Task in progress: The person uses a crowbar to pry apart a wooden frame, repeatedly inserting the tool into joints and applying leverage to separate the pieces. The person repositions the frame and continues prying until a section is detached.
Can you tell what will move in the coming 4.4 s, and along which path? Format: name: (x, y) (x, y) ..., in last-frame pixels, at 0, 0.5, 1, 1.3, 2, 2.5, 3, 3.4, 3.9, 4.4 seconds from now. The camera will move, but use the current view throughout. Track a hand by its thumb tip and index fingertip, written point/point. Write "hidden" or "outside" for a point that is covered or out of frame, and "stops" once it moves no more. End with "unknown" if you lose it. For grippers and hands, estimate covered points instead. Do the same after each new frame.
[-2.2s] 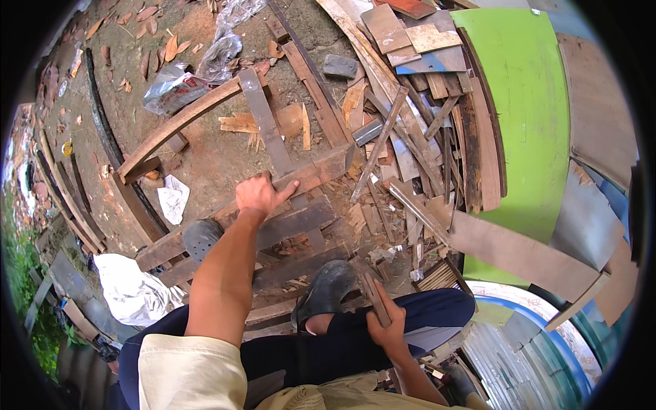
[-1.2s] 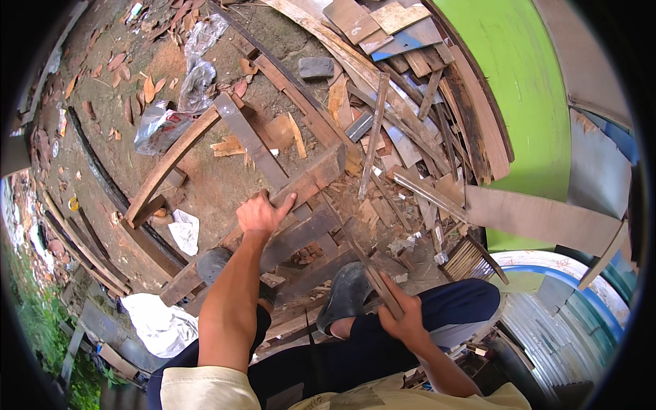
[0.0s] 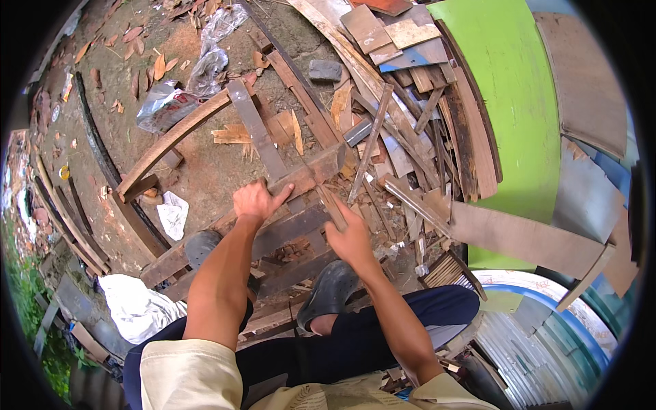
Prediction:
hand saw with wooden handle: (316, 181) (315, 180) (317, 184) (335, 215) (318, 195) (317, 192) (317, 189) (313, 163) (316, 175) (315, 173)
right hand: (333, 230)/(338, 201) (331, 231)/(337, 201) (335, 237)/(339, 208) (354, 257)/(355, 225) (346, 255)/(347, 224) (339, 250)/(342, 217) (334, 243)/(340, 209) (324, 209)/(330, 184) (334, 220)/(337, 193) (332, 224)/(334, 196)

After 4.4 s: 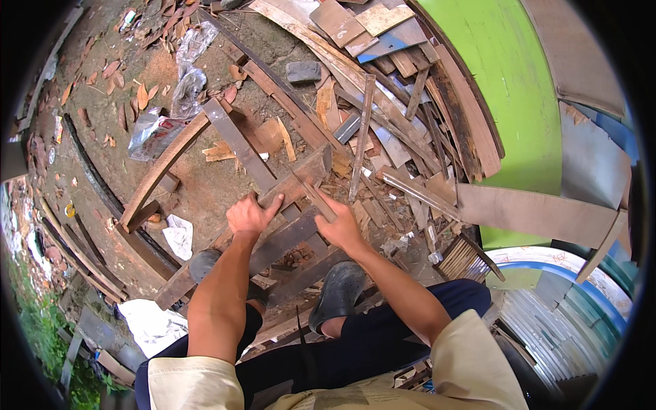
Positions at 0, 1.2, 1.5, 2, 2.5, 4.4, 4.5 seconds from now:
hand saw with wooden handle: (300, 179) (395, 188) (420, 196) (406, 197) (380, 187) (241, 211) (244, 197)
long brown wooden plank: (234, 227) (243, 228) (239, 219) (238, 203) (239, 224) (220, 225) (223, 223)
left hand: (281, 198)/(254, 205) (269, 195)/(242, 180) (290, 189)/(284, 171) (298, 153)/(289, 158) (290, 182)/(278, 184) (190, 229)/(205, 251) (192, 228)/(207, 250)
right hand: (325, 227)/(323, 198) (417, 254)/(418, 218) (433, 259)/(438, 221) (420, 254)/(422, 221) (405, 243)/(404, 208) (279, 242)/(279, 191) (276, 225)/(274, 176)

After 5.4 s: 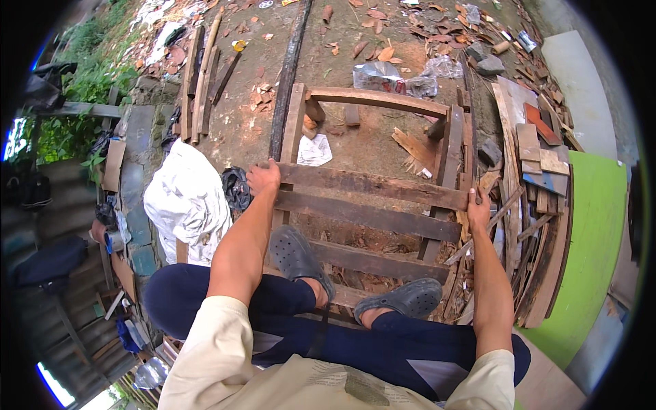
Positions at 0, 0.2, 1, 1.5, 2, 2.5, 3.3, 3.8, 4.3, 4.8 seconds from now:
hand saw with wooden handle: (477, 184) (471, 183) (476, 195) (476, 199) (474, 198) (480, 202) (483, 199) (484, 197) (480, 198) (478, 201)
long brown wooden plank: (373, 186) (363, 184) (369, 193) (366, 191) stops
left hand: (274, 159)/(252, 166) (259, 160)/(252, 168) (263, 166)/(260, 176) (263, 169)/(259, 176) (264, 169)/(262, 177) (268, 173)/(265, 180) (266, 190)/(260, 177) (267, 189)/(261, 180) (269, 190)/(260, 180) (263, 191)/(255, 181)
right hand: (471, 188)/(479, 185) (469, 189)/(475, 188) (467, 203)/(477, 199) (468, 207)/(477, 200) (470, 207)/(480, 200) (473, 209)/(480, 201) (477, 209)/(484, 201) (479, 209)/(485, 201) (477, 210)/(483, 203) (472, 210)/(480, 205)

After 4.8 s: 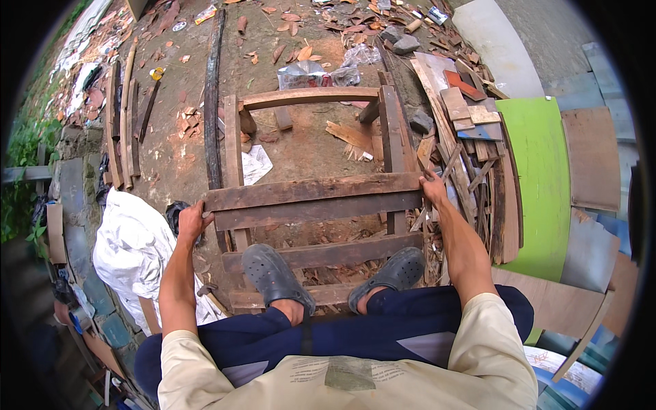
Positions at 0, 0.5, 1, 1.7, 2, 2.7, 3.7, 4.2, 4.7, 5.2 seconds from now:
hand saw with wooden handle: (423, 168) (415, 154) (345, 129) (372, 107) (388, 91) (465, 54) (447, 151) (423, 170) (434, 162) (429, 166)
long brown wooden plank: (313, 190) (308, 189) (306, 187) (328, 87) (351, 79) (423, 36) (338, 161) (330, 175) (330, 170) (320, 169)
left hand: (213, 216)/(202, 207) (195, 209)/(189, 210) (259, 172)/(238, 209) (287, 40)/(251, 53) (340, 3)/outside (416, 63)/(422, 8) (389, 175)/(400, 148) (383, 185)/(379, 164) (204, 167)/(191, 169) (217, 163)/(211, 166)
right hand: (421, 178)/(426, 171) (413, 161)/(419, 155) (337, 190)/(347, 170) (375, 141)/(390, 123) (395, 119)/(415, 116) (467, 65)/(466, 71) (449, 151)/(437, 160) (420, 172)/(417, 174) (438, 169)/(435, 172) (426, 171)/(433, 168)

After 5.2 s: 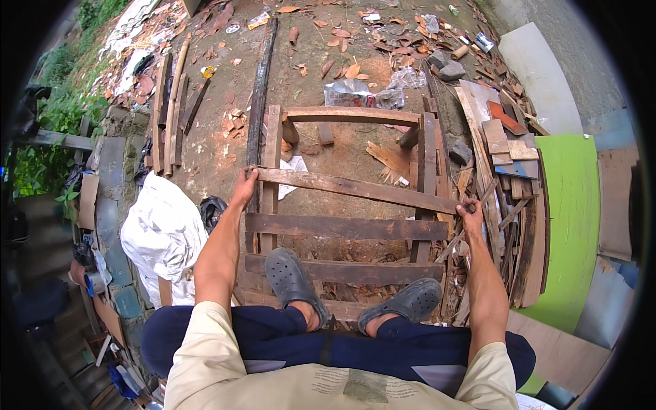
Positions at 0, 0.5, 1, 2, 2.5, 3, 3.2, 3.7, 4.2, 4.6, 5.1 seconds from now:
hand saw with wooden handle: (463, 200) (467, 191) (459, 197) (462, 205) (464, 208) (470, 209) (474, 158) (480, 123) (475, 198) (448, 207) (450, 210)
long brown wooden plank: (357, 189) (356, 193) (355, 200) (362, 206) (363, 209) (378, 213) (363, 203) (360, 204) (382, 206) (382, 203) (391, 204)
left hand: (258, 168)/(253, 169) (255, 178)/(242, 196) (255, 188)/(242, 203) (253, 188)/(240, 201) (255, 191)/(241, 203) (274, 183)/(252, 179) (373, 178)/(362, 155) (433, 213)/(424, 194) (434, 218)/(427, 200) (421, 216)/(420, 193) (427, 215)/(423, 192)
right hand: (460, 205)/(467, 202) (460, 192)/(465, 192) (454, 203)/(459, 203) (456, 215)/(459, 215) (456, 218)/(459, 219) (463, 218)/(468, 217) (472, 169)/(482, 162) (480, 141)/(488, 135) (469, 226)/(478, 214) (441, 260)/(452, 244) (444, 257)/(451, 246)

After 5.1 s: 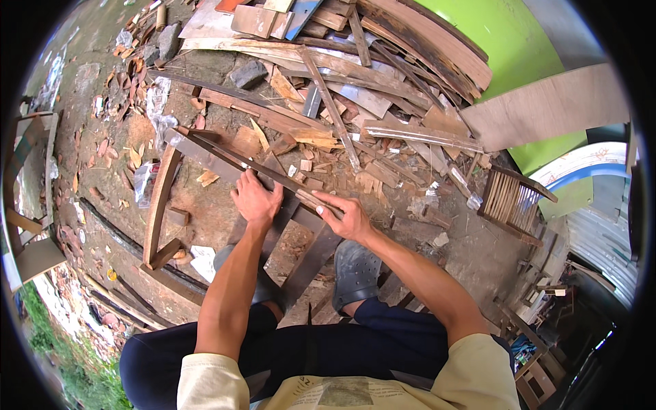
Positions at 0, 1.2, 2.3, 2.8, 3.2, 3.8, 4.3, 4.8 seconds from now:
hand saw with wooden handle: (269, 173) (307, 176) (295, 199) (287, 197) (331, 126) (277, 179) (278, 179) (286, 185)
right hand: (319, 208)/(314, 190) (337, 177)/(327, 177) (324, 201)/(308, 209) (317, 189)/(301, 196) (339, 176)/(342, 154) (312, 220)/(311, 193) (315, 221)/(314, 196) (325, 225)/(324, 200)

